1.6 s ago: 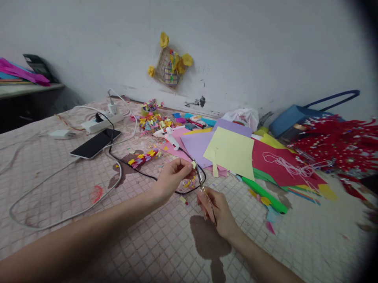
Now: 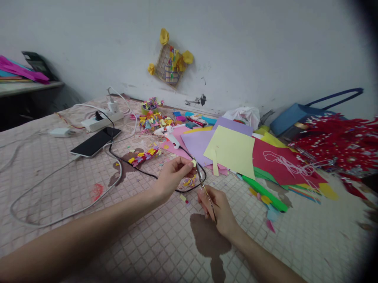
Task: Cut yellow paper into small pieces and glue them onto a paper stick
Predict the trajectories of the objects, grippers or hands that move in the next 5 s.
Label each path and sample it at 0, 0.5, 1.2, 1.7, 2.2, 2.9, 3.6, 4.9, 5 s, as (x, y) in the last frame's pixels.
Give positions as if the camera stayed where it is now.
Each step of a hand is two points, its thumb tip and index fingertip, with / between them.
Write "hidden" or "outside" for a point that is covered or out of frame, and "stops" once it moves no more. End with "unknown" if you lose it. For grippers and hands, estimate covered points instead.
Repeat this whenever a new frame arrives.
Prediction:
gold-handled scissors: (205, 189) (214, 182) (215, 182) (216, 180) (214, 180) (214, 182) (216, 184) (207, 190) (207, 190)
small pale yellow paper piece: (194, 163) (199, 172) (201, 180) (202, 186) (201, 187) (201, 191) (199, 173) (193, 165) (193, 166)
left hand: (194, 164)/(192, 168) (200, 172)/(196, 176) (204, 187)/(202, 186) (204, 187)/(200, 186) (203, 185)/(200, 187) (205, 189)/(202, 183) (201, 176)/(195, 178) (194, 168)/(191, 171) (194, 168)/(191, 171)
right hand: (199, 189)/(200, 204) (206, 182)/(206, 194) (206, 184)/(211, 192) (204, 184)/(204, 189) (204, 185)/(206, 192) (204, 188)/(205, 193) (212, 180)/(207, 196) (202, 190)/(206, 205) (202, 189)/(207, 205)

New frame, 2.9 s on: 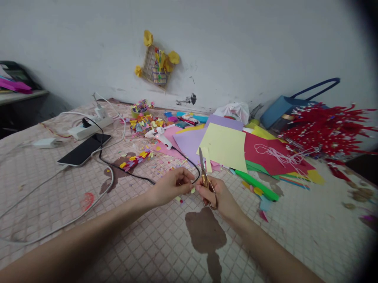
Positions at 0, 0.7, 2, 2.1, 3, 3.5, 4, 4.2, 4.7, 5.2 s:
gold-handled scissors: (205, 179) (207, 181) (199, 187) stops
small pale yellow paper piece: (193, 189) (190, 172) (184, 165) stops
left hand: (196, 187)/(194, 181) (192, 174)/(187, 177) (184, 167)/(182, 170) stops
right hand: (196, 186)/(198, 191) (203, 178)/(199, 194) (193, 188)/(199, 203) (193, 188)/(200, 202) (193, 189)/(200, 203) (193, 189)/(199, 203) (193, 187)/(199, 203) (193, 187)/(199, 203) (192, 189)/(200, 204) (193, 187)/(196, 203)

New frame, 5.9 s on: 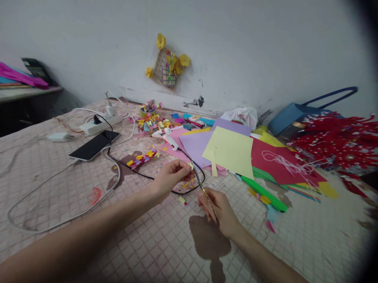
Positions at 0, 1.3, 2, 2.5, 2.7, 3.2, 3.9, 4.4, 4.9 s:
gold-handled scissors: (204, 191) (206, 189) (212, 182) (215, 181) (209, 186) (204, 191) stops
small pale yellow paper piece: (191, 166) (192, 166) (199, 191) (200, 185) (194, 172) (191, 166) stops
left hand: (193, 168)/(190, 171) (192, 168)/(190, 171) (203, 190)/(197, 193) (203, 186)/(198, 189) (197, 173)/(192, 176) (192, 166)/(189, 170) stops
right hand: (199, 191)/(202, 207) (201, 189)/(202, 203) (202, 189)/(204, 194) (205, 186)/(204, 192) (205, 186)/(200, 198) (199, 192)/(202, 205) (199, 191)/(204, 207) stops

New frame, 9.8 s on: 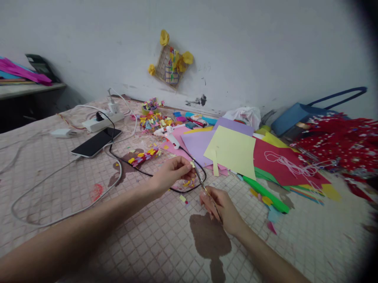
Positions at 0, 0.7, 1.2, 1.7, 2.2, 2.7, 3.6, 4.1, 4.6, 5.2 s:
small pale yellow paper piece: (193, 164) (192, 164) (192, 164) (192, 164) (193, 164) (192, 164) (186, 170) (184, 171) (185, 168) hidden
left hand: (194, 166)/(191, 170) (194, 165)/(189, 168) (195, 166)/(190, 170) (195, 166)/(190, 170) (194, 167)/(191, 170) (193, 166)/(189, 168) (187, 171)/(183, 171) (185, 173)/(182, 173) (186, 169)/(182, 170) (169, 167)/(169, 170)
right hand: (200, 191)/(205, 206) (202, 190)/(206, 206) (200, 191)/(206, 206) (199, 191)/(203, 207) (200, 192)/(207, 206) (200, 191)/(208, 207) (201, 196)/(212, 211) (203, 198)/(207, 213) (202, 194)/(207, 208) (205, 187)/(208, 202)

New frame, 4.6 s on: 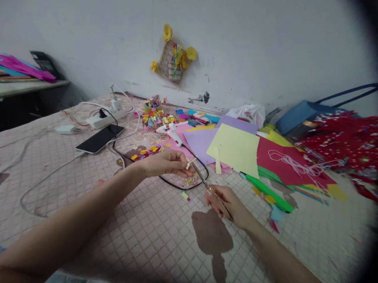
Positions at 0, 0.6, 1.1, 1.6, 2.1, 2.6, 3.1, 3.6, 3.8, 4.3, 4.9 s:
gold-handled scissors: (210, 190) (213, 186) (213, 185) (213, 182) (215, 180) stops
small pale yellow paper piece: (185, 195) (185, 195) (185, 195) (191, 190) (198, 185) (200, 188) (201, 189) (202, 187) (202, 187) (202, 185) (202, 183)
left hand: (189, 166)/(185, 167) (172, 164)/(171, 167) (169, 156)/(169, 159) (184, 193)/(186, 195) (199, 188)/(194, 185) (202, 185)/(199, 186) (204, 188)/(198, 191) (205, 187)/(198, 190) (205, 188)/(198, 191) (206, 186)/(198, 189) (205, 184)/(198, 188)
right hand: (205, 191)/(209, 206) (208, 185)/(210, 199) (209, 184)/(210, 198) (209, 182)/(210, 197) (205, 186)/(205, 191) (205, 188)/(204, 192) (204, 186)/(205, 193) (204, 186)/(205, 192) (206, 185)/(206, 192) (205, 186)/(205, 191) (203, 188)/(204, 193)

